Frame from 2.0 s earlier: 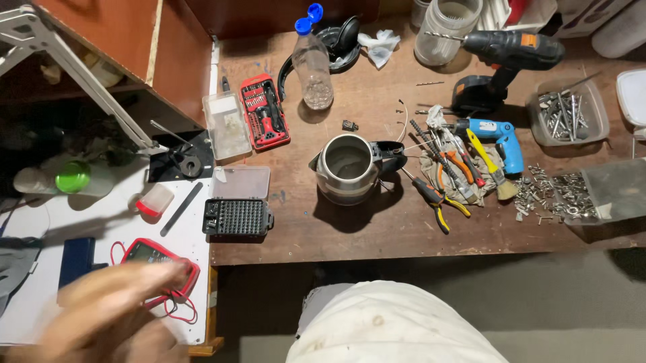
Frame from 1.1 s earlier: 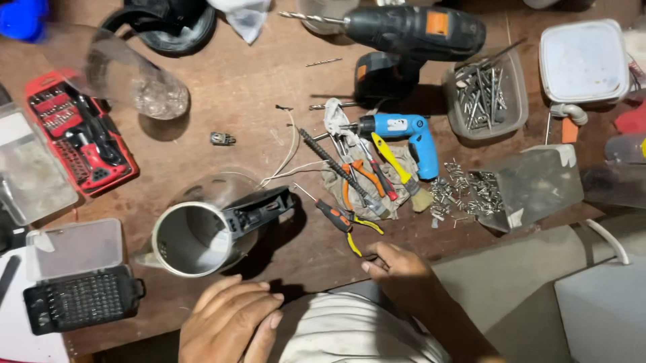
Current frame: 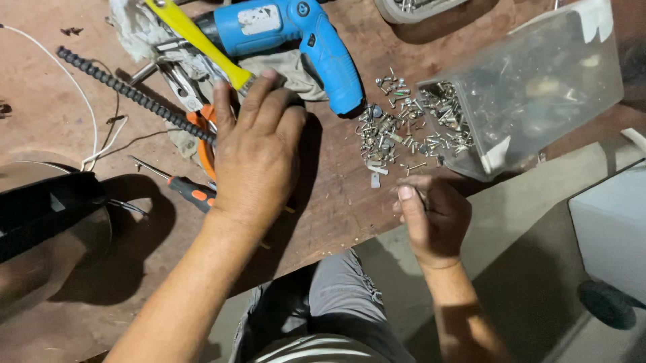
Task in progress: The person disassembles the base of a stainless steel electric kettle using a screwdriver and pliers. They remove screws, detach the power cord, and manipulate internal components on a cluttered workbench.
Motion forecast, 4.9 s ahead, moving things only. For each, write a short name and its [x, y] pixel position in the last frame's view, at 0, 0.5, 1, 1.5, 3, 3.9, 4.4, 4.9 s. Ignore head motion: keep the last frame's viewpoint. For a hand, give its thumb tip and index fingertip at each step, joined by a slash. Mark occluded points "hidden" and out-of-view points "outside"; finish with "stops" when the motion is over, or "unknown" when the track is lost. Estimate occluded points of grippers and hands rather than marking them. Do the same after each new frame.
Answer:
dirty grey rag: [264, 86] [241, 98] stops
thin metal screw: [420, 196] [423, 180] [411, 171] [406, 167] [398, 169] stops
small metal nut: hidden hidden hidden hidden [349, 151] [357, 144] [363, 140] [334, 186]
left hand: [295, 121]/[297, 116] [356, 181]/[363, 161] [380, 182]/[391, 144] [355, 188]/[345, 156] [367, 184]/[365, 146] [347, 154]/[345, 153] [359, 143]/[354, 137] [323, 187]/[330, 188]
right hand: [407, 187]/[400, 187] [420, 181]/[415, 180] [419, 176]/[411, 171] [417, 178]/[407, 164] [410, 178]/[405, 166] [409, 177]/[402, 172] [413, 173]/[406, 170] [406, 175]/[398, 165]

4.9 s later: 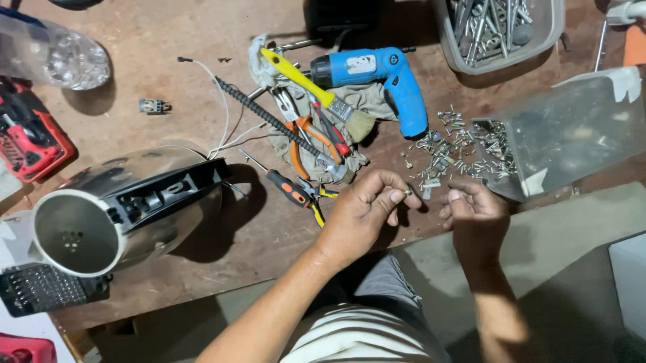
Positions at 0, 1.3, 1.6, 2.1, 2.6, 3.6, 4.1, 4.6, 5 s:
stainless steel electric kettle: [121, 212] [207, 187] [208, 187] [203, 195] [198, 198] [208, 202] [204, 201] [216, 202] [214, 202]
thin metal screw: [451, 184] [164, 195] [129, 220] [7, 260] hidden hidden outside hidden hidden
left hand: [402, 190]/[407, 192] [161, 246]/[96, 223] [119, 245]/[112, 234] [5, 256]/[19, 253] outside/[4, 243] [17, 264]/[53, 255] outside/[41, 262] [18, 272]/[46, 263] [14, 264]/[32, 279]
right hand: [457, 192]/[450, 184] [164, 199]/[169, 188] [132, 221]/[137, 213] [15, 264]/[11, 249] outside/[4, 237] outside outside [213, 134]/[217, 127] [234, 112]/[234, 99]

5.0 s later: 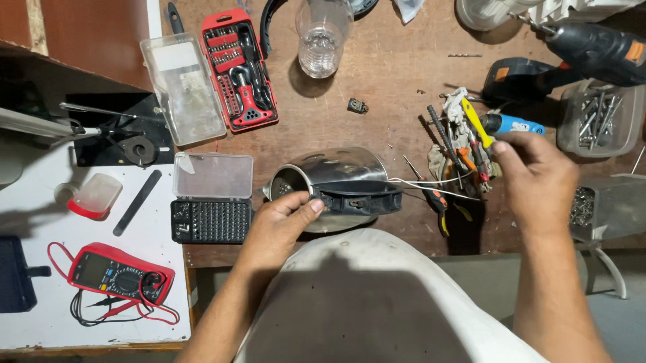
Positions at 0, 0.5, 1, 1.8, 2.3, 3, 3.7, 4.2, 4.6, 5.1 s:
stainless steel electric kettle: [331, 188] [341, 203] [336, 183] stops
black and orange screwdriver: [432, 196] [429, 192] [475, 166] [391, 186] [392, 184] [395, 179] [395, 177] [394, 179] stops
left hand: [320, 202]/[319, 216] [322, 204]/[328, 218] [314, 179]/[322, 200] [308, 179]/[321, 195] [311, 182]/[306, 210] [319, 181]/[309, 209] stops
right hand: [499, 144]/[498, 136] [438, 207]/[448, 197] [495, 191]/[482, 153] [412, 210]/[403, 179] [409, 203]/[406, 176] [408, 197]/[399, 163] [426, 179]/[422, 144] [416, 187]/[411, 165] [414, 194]/[409, 169] [403, 200]/[401, 170]

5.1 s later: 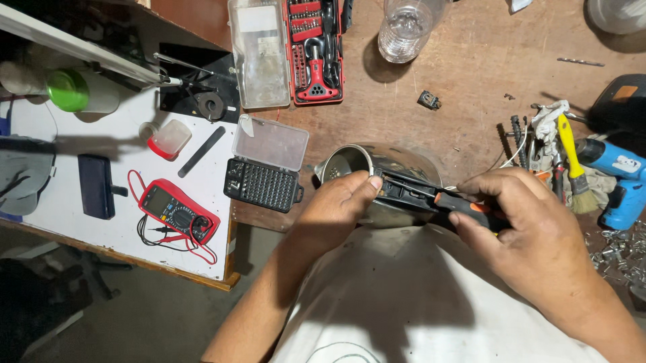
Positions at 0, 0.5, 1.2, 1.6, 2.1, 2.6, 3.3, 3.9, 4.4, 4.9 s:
stainless steel electric kettle: [386, 183] [388, 182] [381, 170] [381, 174] [391, 172] [389, 135] [411, 185] [404, 191] [396, 170] [402, 166]
black and orange screwdriver: [456, 203] [467, 206] [478, 219] [487, 217] [467, 192] [456, 199] [485, 149] [468, 147] [468, 147] hidden
left hand: [376, 179]/[358, 203] [385, 182]/[366, 207] [409, 194]/[390, 206] [413, 204]/[393, 212] [436, 203]/[412, 205] [426, 188]/[430, 181] [399, 178]/[395, 177] [375, 188]/[388, 200] [359, 174]/[348, 192] [360, 174]/[375, 178]
right hand: [458, 220]/[465, 189] [476, 219]/[479, 209] [476, 222]/[499, 231] [489, 215]/[489, 214] [448, 201]/[455, 186] [448, 181]/[440, 166] [481, 174]/[490, 143] [428, 222]/[428, 173] [411, 192]/[410, 157] [413, 201]/[412, 167]

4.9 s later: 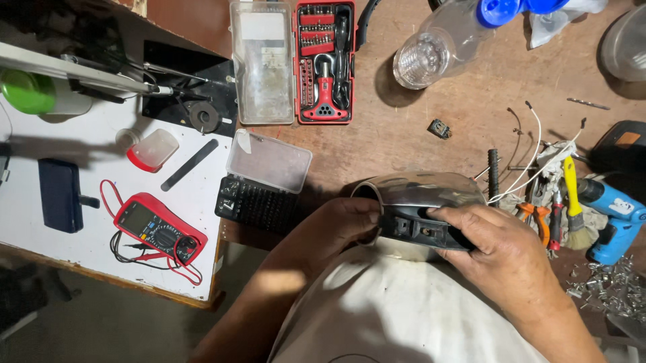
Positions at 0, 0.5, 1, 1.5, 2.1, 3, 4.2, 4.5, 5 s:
stainless steel electric kettle: [424, 212] [417, 217] [419, 217] [418, 219] [421, 224] [419, 227] [415, 227] [409, 233] [412, 234]
left hand: [380, 218]/[393, 221] [384, 235]/[379, 233] [376, 234]/[368, 239] [385, 225]/[365, 246] [386, 228]/[360, 244] [391, 238]/[379, 254] [363, 248]/[371, 245] [356, 257]/[364, 246] [363, 251]/[371, 241]
right hand: [433, 249]/[436, 214] [431, 259]/[429, 226] [437, 260]/[434, 227] [441, 252]/[436, 222] [445, 250]/[438, 221] [443, 257]/[437, 230] [524, 204]/[526, 203] [470, 199]/[468, 184] [460, 181]/[469, 173]

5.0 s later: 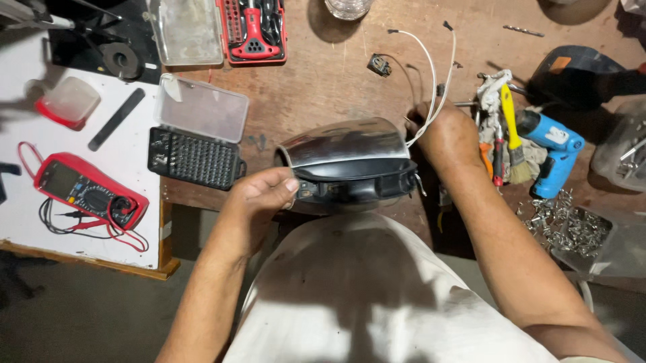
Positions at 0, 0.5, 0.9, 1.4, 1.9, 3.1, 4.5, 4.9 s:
stainless steel electric kettle: [346, 163] [354, 174] [343, 181] [337, 175] [344, 173] [374, 167] [364, 168] [361, 169]
left hand: [295, 181]/[306, 174] [317, 178]/[321, 188] [330, 183]/[328, 202] [350, 179]/[334, 192] [358, 176]/[337, 196] [385, 175]/[361, 189] [370, 176]/[360, 191] [368, 177]/[364, 188]
right hand: [408, 124]/[417, 116] [460, 107]/[469, 115] [377, 205]/[374, 196] [385, 193]/[359, 182] [392, 205]/[369, 186] [428, 188]/[419, 191] [408, 193]/[384, 191] [408, 188]/[399, 186]

